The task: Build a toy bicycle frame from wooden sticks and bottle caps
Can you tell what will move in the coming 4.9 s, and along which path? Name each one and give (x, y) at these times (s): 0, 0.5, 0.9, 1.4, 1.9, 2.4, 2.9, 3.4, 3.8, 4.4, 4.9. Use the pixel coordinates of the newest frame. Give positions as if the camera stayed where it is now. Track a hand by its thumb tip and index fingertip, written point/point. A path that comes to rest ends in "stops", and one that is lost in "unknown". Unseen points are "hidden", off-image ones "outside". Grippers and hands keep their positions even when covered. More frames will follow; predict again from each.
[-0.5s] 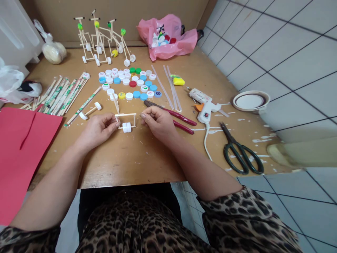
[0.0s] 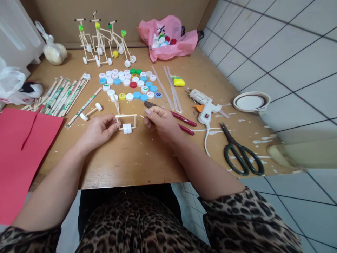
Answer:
left hand: (119, 124)/(117, 129) (119, 125)/(117, 129) (119, 124)/(118, 129) (119, 124)/(118, 129) (120, 125)/(118, 130) (120, 125)/(119, 130) (121, 128)/(120, 129) (112, 124)/(106, 129) (108, 119)/(111, 122) (113, 119)/(105, 124) (108, 113)/(103, 123)
right hand: (141, 108)/(147, 119) (142, 109)/(149, 114) (143, 112)/(145, 111) (144, 115)/(143, 110) (139, 111)/(143, 120) (134, 125)/(136, 126) (135, 125)/(137, 128) stops

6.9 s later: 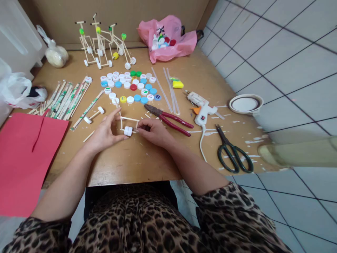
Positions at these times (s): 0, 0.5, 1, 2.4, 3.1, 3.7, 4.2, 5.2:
left hand: (127, 136)/(121, 107) (128, 136)/(127, 111) (129, 135)/(129, 114) (129, 135)/(131, 116) (128, 135)/(130, 115) (129, 135)/(130, 115) (128, 134)/(129, 115) (127, 132)/(126, 111)
right hand: (134, 129)/(137, 132) (134, 129)/(137, 132) (134, 129)/(138, 132) (148, 106)/(153, 121) (143, 114)/(148, 113) (145, 114)/(147, 100) (136, 130)/(133, 131) (152, 110)/(153, 103)

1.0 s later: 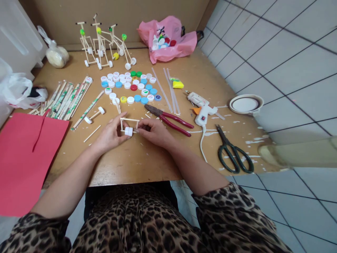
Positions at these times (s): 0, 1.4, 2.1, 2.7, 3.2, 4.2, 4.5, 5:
right hand: (135, 130)/(138, 132) (148, 107)/(153, 121) (143, 114)/(149, 114) (146, 115)/(148, 100) (136, 131)/(133, 131) (152, 110)/(153, 103) (145, 114)/(148, 125) (135, 126)/(134, 122)

